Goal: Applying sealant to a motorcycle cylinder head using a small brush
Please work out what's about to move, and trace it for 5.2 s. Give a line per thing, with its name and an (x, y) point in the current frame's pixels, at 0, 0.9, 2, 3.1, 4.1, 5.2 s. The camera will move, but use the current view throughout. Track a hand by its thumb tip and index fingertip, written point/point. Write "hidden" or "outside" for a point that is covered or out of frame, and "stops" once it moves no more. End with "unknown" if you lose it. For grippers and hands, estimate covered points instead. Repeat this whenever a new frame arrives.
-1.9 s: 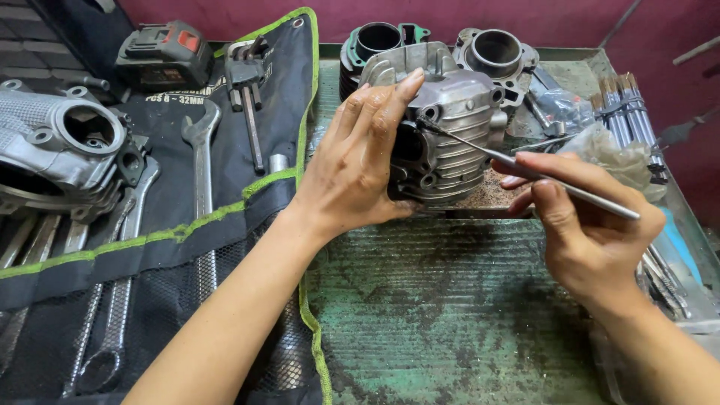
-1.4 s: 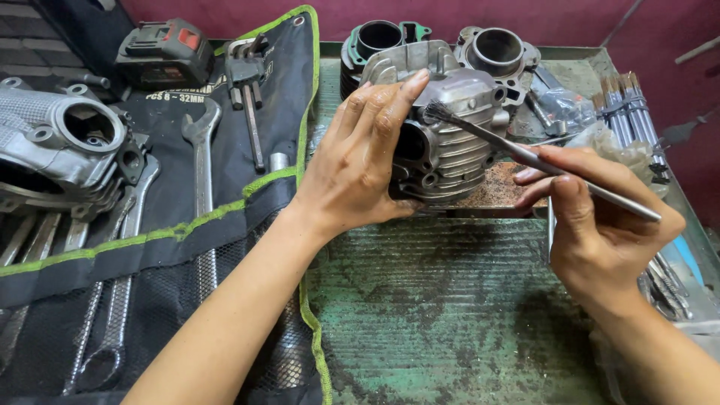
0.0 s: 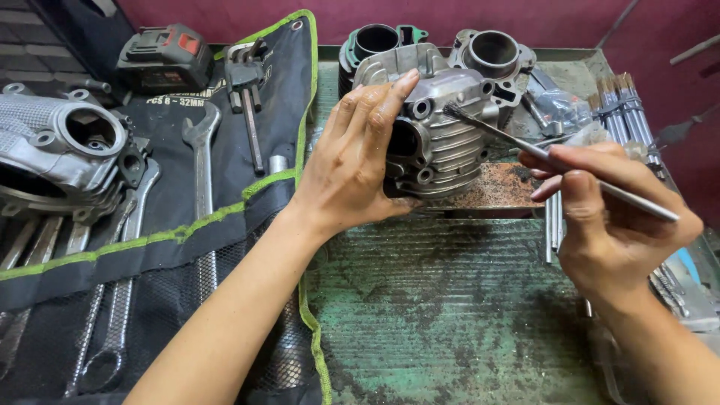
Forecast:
small silver-handled brush: (560, 164) (564, 160) (592, 154) (588, 170) (580, 167) (577, 160)
left hand: (426, 195)/(405, 84) (428, 206)/(418, 90) (433, 202)/(419, 90) (423, 203)/(426, 98) (427, 208)/(429, 102) (429, 208)/(430, 105)
right hand: (572, 171)/(558, 154) (571, 161)/(561, 144) (608, 156)/(599, 142) (609, 171)/(599, 167) (594, 164)/(582, 163) (598, 157)/(587, 156)

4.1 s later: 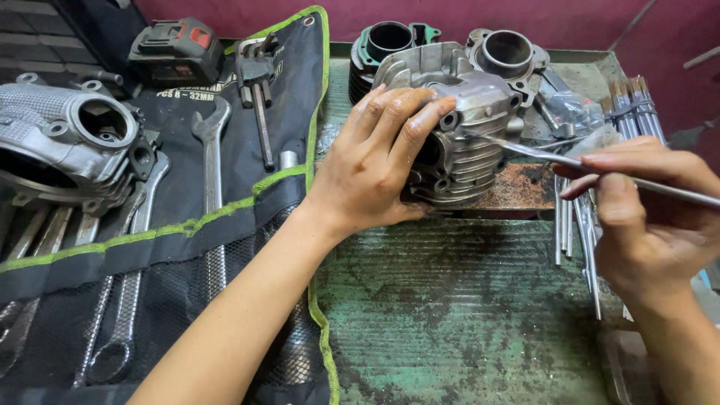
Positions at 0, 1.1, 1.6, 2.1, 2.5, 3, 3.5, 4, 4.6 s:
small silver-handled brush: (596, 170) (593, 163) (592, 165) (617, 159) (604, 154) (624, 145) (625, 153) (623, 162) (570, 220)
right hand: (611, 167)/(598, 166) (615, 160)/(603, 159) (608, 157)/(595, 158) (641, 149)/(622, 152) (630, 144)/(613, 143) (661, 135)/(633, 139) (645, 137)/(624, 150) (678, 162)/(644, 156) (572, 230)/(551, 214)

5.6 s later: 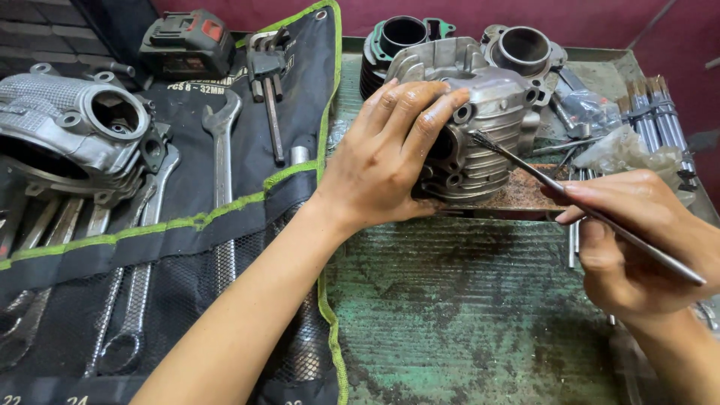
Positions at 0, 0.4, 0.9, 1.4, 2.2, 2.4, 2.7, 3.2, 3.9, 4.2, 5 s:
small silver-handled brush: (587, 209) (588, 229) (598, 219) (619, 195) (623, 197) (595, 209) (629, 191) (623, 192) (601, 200) (592, 193) (628, 180)
right hand: (593, 213)/(573, 194) (587, 231)/(559, 218) (605, 219)/(580, 208) (639, 203)/(614, 196) (641, 199)/(612, 198) (594, 200)/(568, 197) (654, 192)/(626, 191) (654, 200)/(624, 192) (618, 200)/(589, 194) (603, 185)/(577, 184) (651, 169)/(627, 174)

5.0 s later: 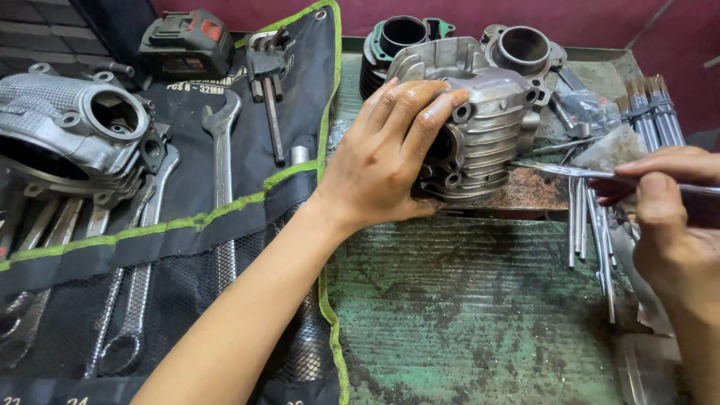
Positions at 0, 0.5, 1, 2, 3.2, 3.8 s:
small silver-handled brush: (630, 179) (615, 199) (584, 218) (598, 219) (589, 217) (616, 206)
right hand: (653, 168)/(629, 173) (631, 194)/(617, 193) (564, 202)/(554, 208) (579, 204)/(569, 206) (574, 210)/(556, 216) (632, 215)/(604, 204)

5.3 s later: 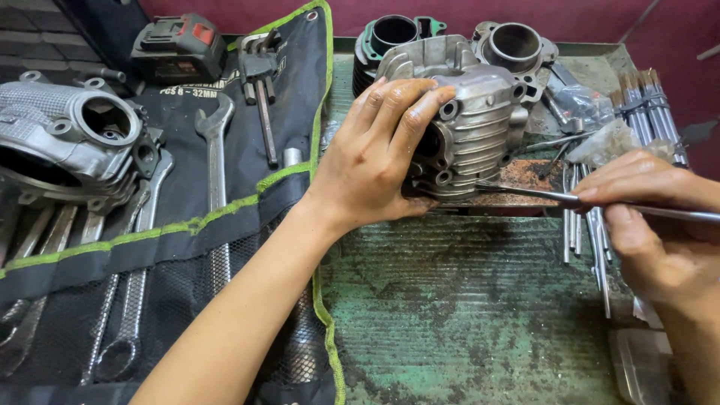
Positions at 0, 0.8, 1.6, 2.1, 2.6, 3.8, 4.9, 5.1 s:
left hand: (431, 201)/(446, 89) (432, 199)/(447, 90) (433, 202)/(447, 89) (432, 199)/(445, 90) (432, 200)/(444, 90) (433, 199)/(446, 88) (428, 197)/(438, 87) (428, 192)/(429, 79)
right hand: (608, 201)/(584, 201) (599, 198)/(586, 200) (615, 196)/(597, 196) (618, 208)/(591, 199) (608, 200)/(584, 200) (607, 191)/(591, 192) (634, 191)/(614, 189) (583, 204)/(570, 194)

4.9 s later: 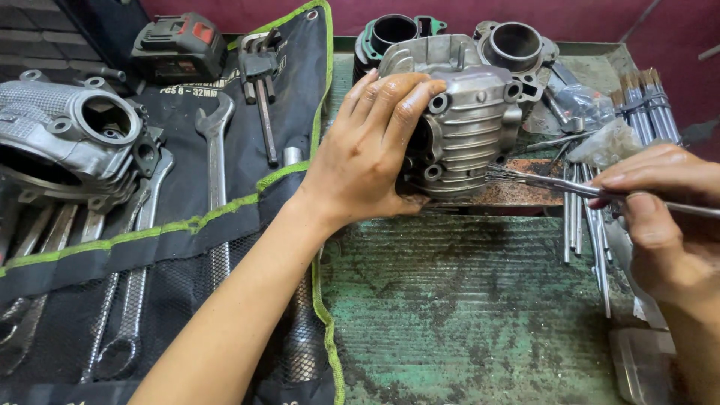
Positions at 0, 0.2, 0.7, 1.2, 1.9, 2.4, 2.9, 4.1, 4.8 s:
small silver-handled brush: (612, 196) (593, 203) (568, 214) (593, 209) (619, 191) (608, 211) (618, 179) (616, 195) (637, 167)
left hand: (428, 197)/(437, 86) (428, 191)/(428, 79) (420, 189)/(427, 80) (425, 190)/(427, 79) (423, 187)/(428, 80) (425, 190)/(430, 79) (424, 186)/(428, 81) (425, 190)/(431, 82) (414, 192)/(436, 86)
right hand: (634, 191)/(614, 188) (583, 203)/(570, 193) (555, 219)/(546, 206) (570, 204)/(562, 203) (598, 187)/(584, 180) (591, 207)/(574, 200) (606, 170)/(589, 169) (621, 190)/(599, 186) (667, 171)/(635, 170)

